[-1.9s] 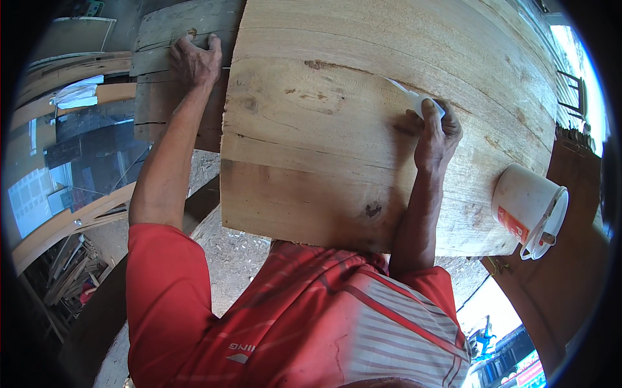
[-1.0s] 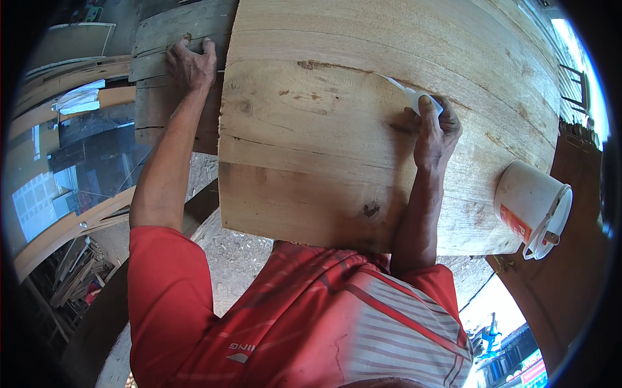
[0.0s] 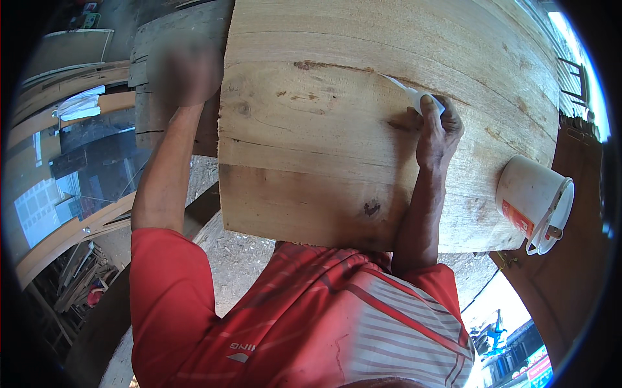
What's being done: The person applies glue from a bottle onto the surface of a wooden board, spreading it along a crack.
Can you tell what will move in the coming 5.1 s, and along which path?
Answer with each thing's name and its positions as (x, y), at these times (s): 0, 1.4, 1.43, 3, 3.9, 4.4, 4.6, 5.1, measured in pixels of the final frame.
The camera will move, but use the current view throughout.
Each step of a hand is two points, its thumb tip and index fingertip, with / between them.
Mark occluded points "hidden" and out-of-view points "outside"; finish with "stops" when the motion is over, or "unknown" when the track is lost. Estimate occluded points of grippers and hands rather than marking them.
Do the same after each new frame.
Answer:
small white glue bottle: (424, 100) (428, 102) (428, 102) (276, 71) stops
left hand: (205, 45)/(181, 46) (205, 45)/(182, 46) (205, 45)/(182, 46) (216, 41)/(188, 42) stops
right hand: (428, 96)/(420, 97) (433, 99)/(425, 99) (432, 99)/(425, 99) (275, 66)/(279, 75) (275, 70)/(280, 77) (274, 70)/(277, 77) (275, 70)/(277, 77) (278, 68)/(282, 74)

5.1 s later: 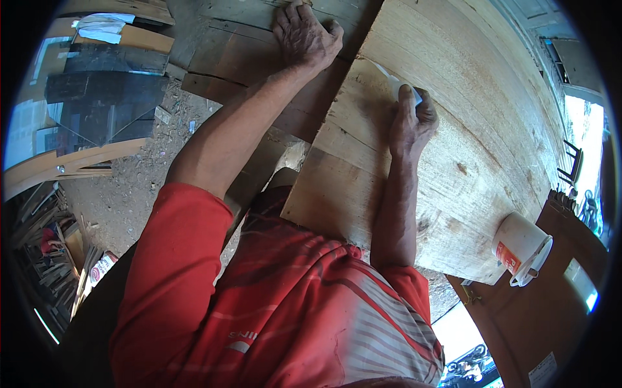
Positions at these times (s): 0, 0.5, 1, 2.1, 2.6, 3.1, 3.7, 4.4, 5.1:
small white glue bottle: (401, 90) (402, 93) (398, 90) (404, 94) (407, 97) (406, 96) (410, 101) (412, 102) (415, 105)
right hand: (406, 88)/(399, 92) (406, 90)/(397, 93) (401, 87)/(394, 91) (409, 92)/(402, 94) (412, 94)/(404, 98) (412, 93)/(403, 97) (416, 97)/(407, 101) (417, 98)/(409, 101) (421, 100)/(412, 104)

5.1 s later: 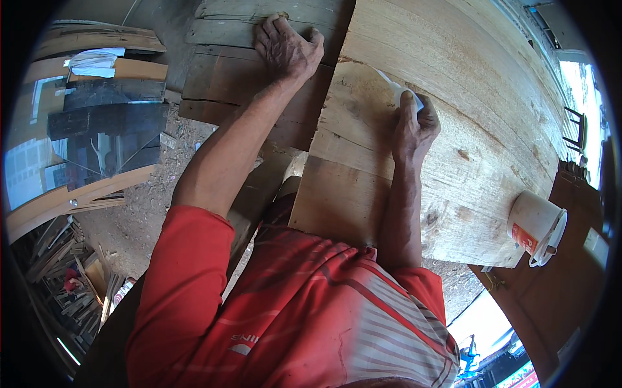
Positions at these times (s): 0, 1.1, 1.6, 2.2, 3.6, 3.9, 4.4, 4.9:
small white glue bottle: (404, 97) (406, 98) (409, 101) (408, 101) (413, 103) (418, 106) stops
right hand: (410, 91)/(402, 96) (410, 93)/(403, 98) (414, 98)/(406, 100) (413, 97)/(405, 100) (419, 100)/(410, 102) (423, 101)/(415, 105) stops

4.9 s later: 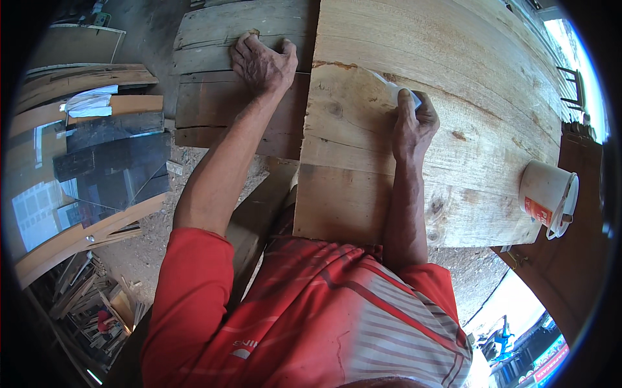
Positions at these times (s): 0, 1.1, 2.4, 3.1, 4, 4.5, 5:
small white glue bottle: (401, 95) (405, 96) (411, 97) (417, 98) (419, 98) (421, 99) (426, 101)
right hand: (406, 90)/(399, 94) (409, 91)/(402, 94) (416, 93)/(407, 96) (421, 92)/(413, 96) (423, 94)/(415, 98) (425, 95)/(417, 98) (429, 95)/(422, 98)

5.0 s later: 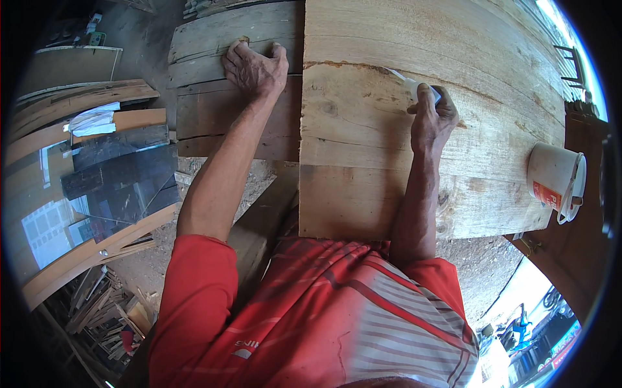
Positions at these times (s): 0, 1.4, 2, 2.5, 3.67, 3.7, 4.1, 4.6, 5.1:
small white glue bottle: (421, 91) (333, 198) (413, 227) (497, 185) (494, 189) stops
right hand: (424, 84)/(418, 88) (334, 206)/(328, 198) (411, 235)/(409, 223) (489, 186)/(494, 179) (569, 172)/(568, 170) (566, 172)/(565, 171) (569, 162)/(568, 162) (569, 160)/(568, 160) (565, 154)/(564, 154)

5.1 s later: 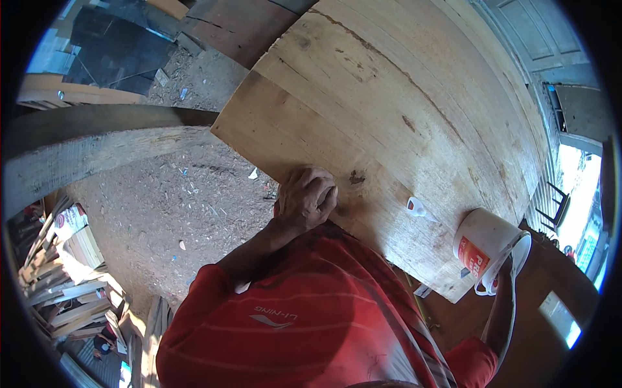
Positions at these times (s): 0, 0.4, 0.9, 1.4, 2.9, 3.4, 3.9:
left hand: (332, 190)/(331, 184) (326, 137)/(327, 124) (327, 145)/(329, 131) (326, 148)/(329, 134) (323, 149)/(325, 140) stops
right hand: (509, 236)/(508, 236) (527, 238)/(525, 236) (389, 91)/(391, 94) (375, 93)/(383, 81) (350, 99)/(376, 82) (341, 98)/(373, 82) (377, 150)/(386, 143)

